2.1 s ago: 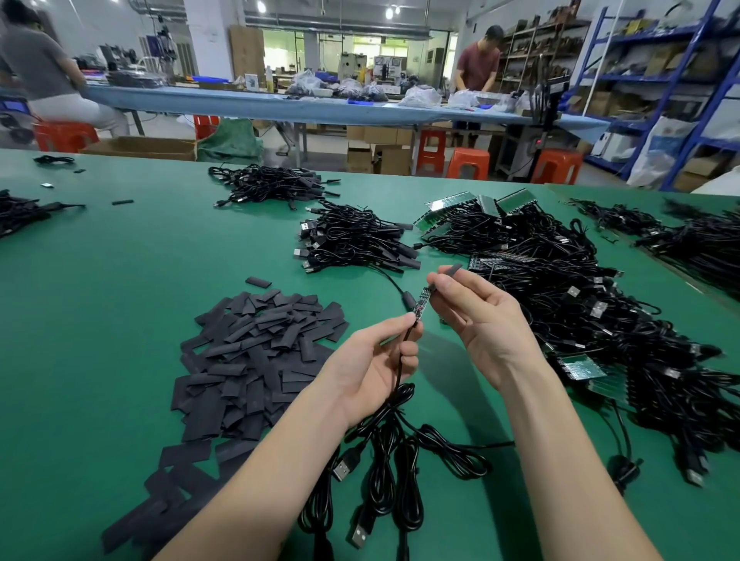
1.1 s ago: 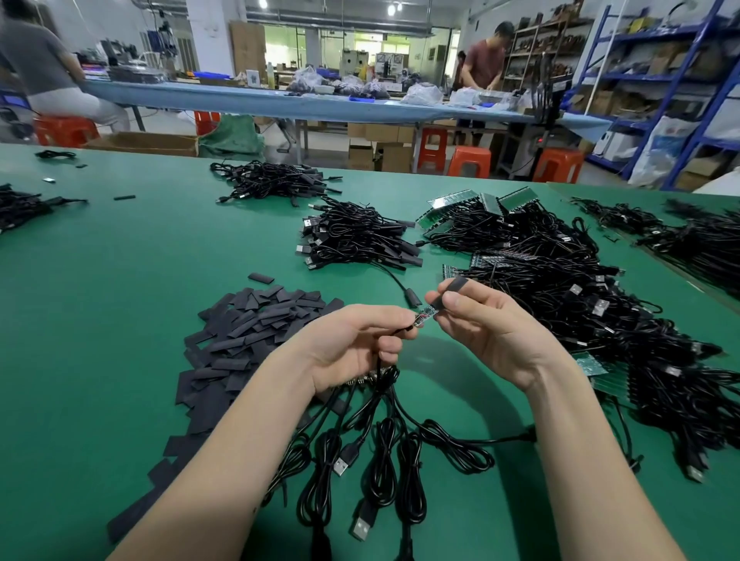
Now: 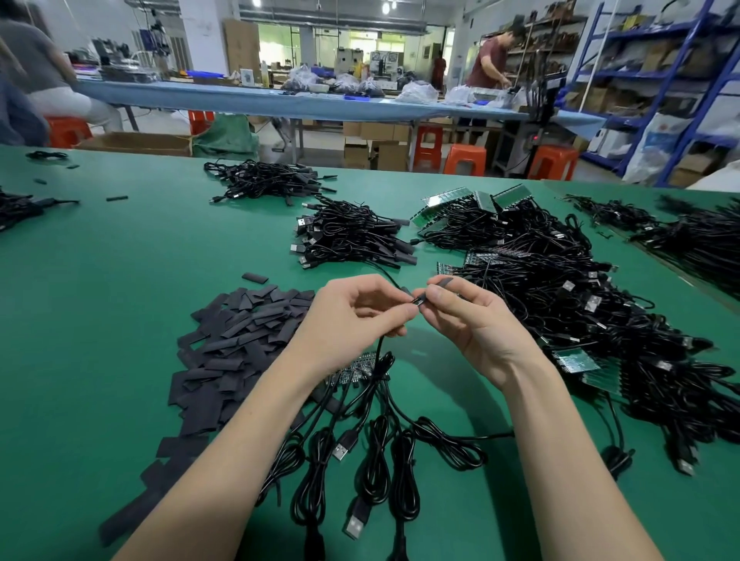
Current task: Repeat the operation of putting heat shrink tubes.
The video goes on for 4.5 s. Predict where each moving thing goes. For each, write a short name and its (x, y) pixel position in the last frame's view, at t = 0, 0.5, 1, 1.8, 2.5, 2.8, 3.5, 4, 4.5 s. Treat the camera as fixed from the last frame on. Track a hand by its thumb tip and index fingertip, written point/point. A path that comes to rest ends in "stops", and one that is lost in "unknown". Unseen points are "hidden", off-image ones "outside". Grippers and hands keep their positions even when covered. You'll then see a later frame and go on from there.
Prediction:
black heat shrink tube: (435, 289) (432, 295) (431, 299) (426, 296) (421, 293) (420, 292) (418, 297) (420, 300) (415, 304)
right hand: (428, 295)/(428, 285) (421, 302)/(419, 295) (419, 312)/(412, 306) (423, 291)/(415, 276) (419, 285)/(416, 266) (418, 287)/(414, 267) (415, 301)/(413, 273) (427, 285)/(416, 274) (420, 297)/(412, 281)

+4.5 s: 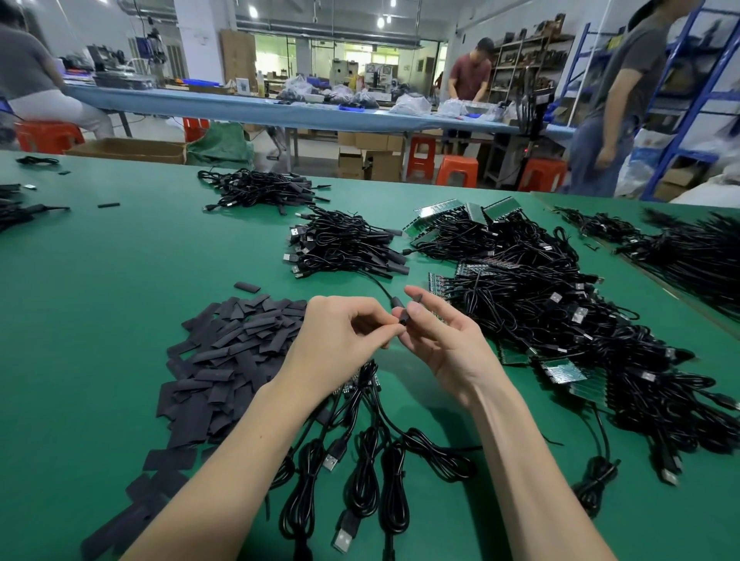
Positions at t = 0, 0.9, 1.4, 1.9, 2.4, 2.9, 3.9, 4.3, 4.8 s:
black USB cable with small circuit board: (361, 382) (344, 401) (344, 394) (343, 396) (359, 380) (354, 384) (347, 391) (348, 388) (365, 364)
black heat shrink tube: (406, 315) (399, 311) (395, 306) (407, 307) (417, 301) (409, 315) (408, 308) (408, 306) (422, 299)
left hand: (400, 327)/(397, 333) (395, 335)/(390, 334) (386, 329)/(381, 326) (395, 323)/(386, 325) (398, 319)/(399, 317) (405, 328)/(402, 322) (399, 325)/(397, 322) (400, 320)/(398, 317) (400, 319)/(400, 313)
right hand: (410, 308)/(403, 292) (395, 333)/(383, 318) (388, 334)/(374, 323) (396, 317)/(393, 319) (412, 308)/(404, 299) (411, 306)/(399, 308) (406, 301)/(408, 286) (410, 292)/(408, 281) (425, 288)/(427, 280)

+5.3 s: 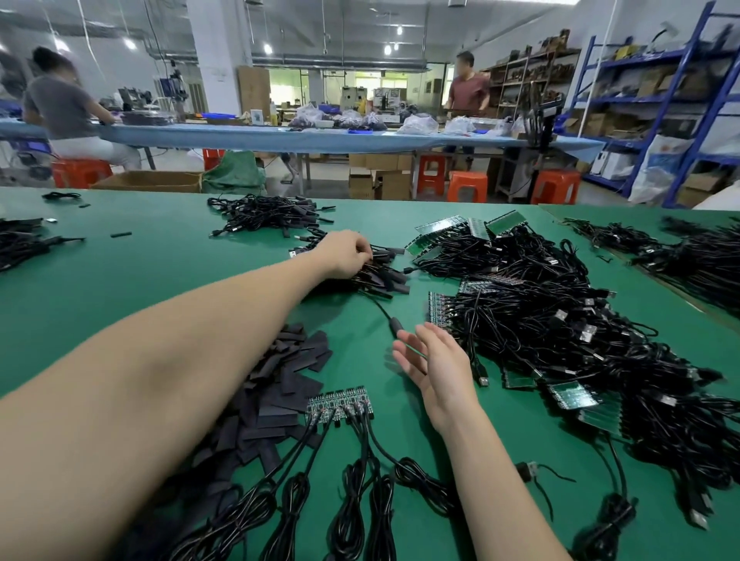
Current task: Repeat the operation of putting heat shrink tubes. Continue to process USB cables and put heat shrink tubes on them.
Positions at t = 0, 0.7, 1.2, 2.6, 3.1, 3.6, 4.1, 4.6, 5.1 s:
black USB cable with small circuit board: (424, 485) (424, 485) (424, 485) (425, 473) (416, 471) (407, 468) (423, 478) (418, 476) (405, 475)
black heat shrink tube: hidden hidden hidden hidden hidden (309, 313) (409, 336) (403, 340) (414, 343)
circuit board strip with attached USB cables: (340, 405) (340, 405) (338, 415) (323, 451) stops
left hand: (367, 252)/(371, 258) (359, 298)/(358, 293) (346, 343)/(359, 358) (395, 370)/(391, 367) unknown
right hand: (416, 327)/(417, 323) (381, 346)/(379, 352) (365, 372)/(371, 373) (398, 331)/(402, 324) (286, 372)/(299, 359) (312, 319)/(317, 324) (408, 336)/(418, 337) (406, 334)/(400, 334) (407, 345)/(401, 342)

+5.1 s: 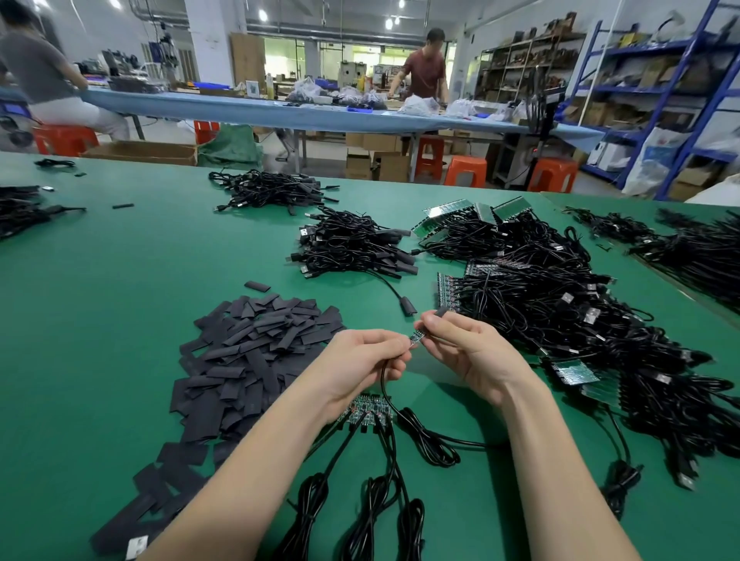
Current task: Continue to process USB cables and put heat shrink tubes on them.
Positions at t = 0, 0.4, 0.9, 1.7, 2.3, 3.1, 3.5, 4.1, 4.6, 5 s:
black USB cable with small circuit board: (425, 438) (420, 436) (414, 433) (409, 423) (410, 417) (407, 414) (409, 413) (386, 359) (357, 246) hidden
black heat shrink tube: (432, 319) (434, 314) (425, 316) (425, 313) (421, 309) (415, 310) (418, 308) (457, 296) (403, 231) hidden
black USB cable with sleeved end: (386, 283) (386, 283) (386, 283) (386, 283) (386, 283) (386, 283) (386, 283) (386, 283) (386, 283) (407, 283)
left hand: (406, 346)/(413, 349) (405, 341)/(413, 342) (409, 334)/(402, 333) (410, 334)/(407, 328) (409, 333)/(404, 321) (403, 328)/(400, 322) (406, 329)/(403, 325) (405, 315)/(416, 325) (378, 265)/(380, 243) (404, 291)/(398, 281)
right hand: (426, 320)/(419, 318) (425, 322)/(420, 311) (417, 327)/(407, 315) (419, 316)/(415, 310) (420, 311)/(414, 289) (420, 302)/(417, 282) (425, 298)/(423, 282) (471, 288)/(464, 286) (434, 306)/(426, 306) (415, 317)/(407, 321)

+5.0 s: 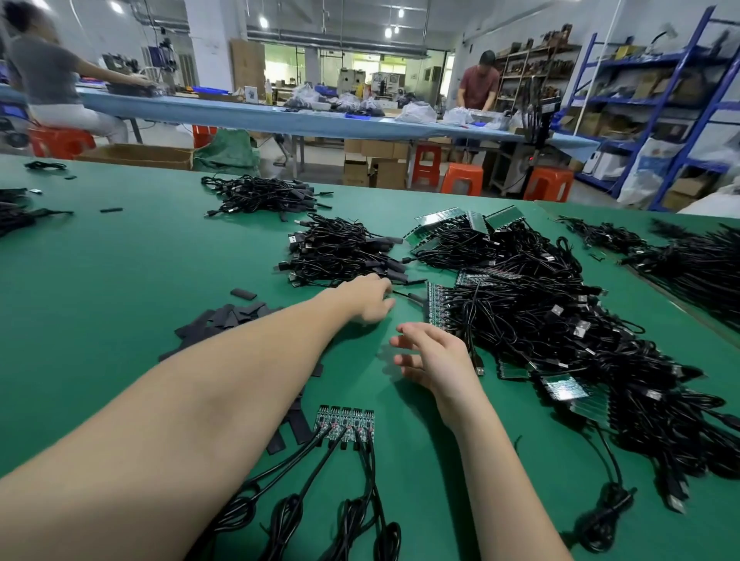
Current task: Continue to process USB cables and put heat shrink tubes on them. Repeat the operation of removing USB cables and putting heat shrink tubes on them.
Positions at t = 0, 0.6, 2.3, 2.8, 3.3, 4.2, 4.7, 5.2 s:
black USB cable with small circuit board: (348, 527) (348, 527) (356, 449) (353, 450) (350, 452) (341, 457) (328, 459) (328, 455)
black heat shrink tube: hidden hidden hidden hidden (337, 291) (425, 323) (424, 345) (416, 343)
circuit board strip with attached USB cables: (345, 423) (345, 426) hidden hidden hidden hidden hidden (357, 395)
black USB cable with sleeved end: (395, 293) (376, 289) stops
left hand: (393, 300)/(387, 290) (373, 337)/(381, 353) (400, 369)/(395, 356) unknown
right hand: (401, 328)/(393, 333) (359, 436)/(376, 414) (392, 318)/(391, 312) (278, 346)/(257, 349) (332, 305)/(334, 288) (418, 327)/(412, 318) (421, 352)/(412, 341) (414, 354)/(405, 339)

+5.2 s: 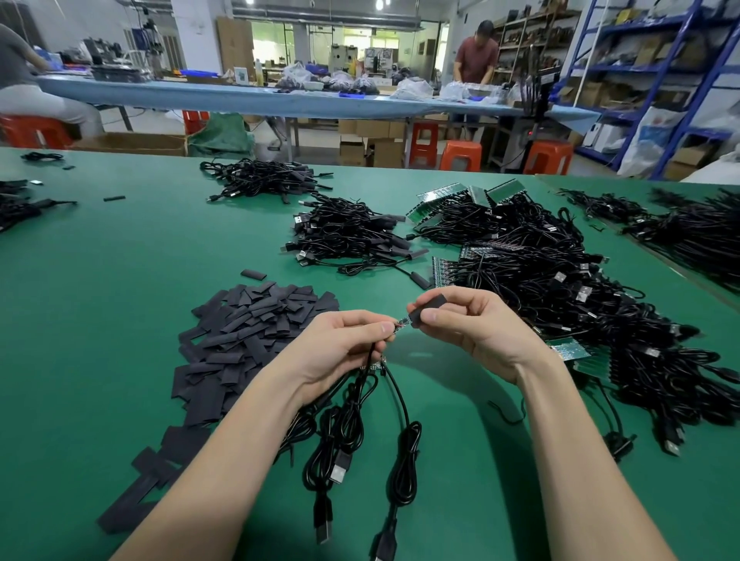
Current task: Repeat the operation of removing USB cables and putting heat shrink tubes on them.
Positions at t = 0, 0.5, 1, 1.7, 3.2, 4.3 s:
black USB cable with small circuit board: (347, 419) (349, 410) (352, 410) (355, 407) (358, 398) (381, 240)
black heat shrink tube: (427, 310) (419, 309) (423, 306) (421, 301) (407, 300) (420, 225)
left hand: (391, 333)/(400, 329) (400, 326)/(399, 321) (401, 328)/(400, 327) (405, 325)/(405, 315) (400, 318)/(394, 315) (373, 236)/(391, 225)
right hand: (426, 320)/(416, 307) (415, 317)/(410, 304) (420, 310)/(412, 302) (416, 304)/(406, 302) (410, 293)/(408, 278) (388, 317)/(385, 323)

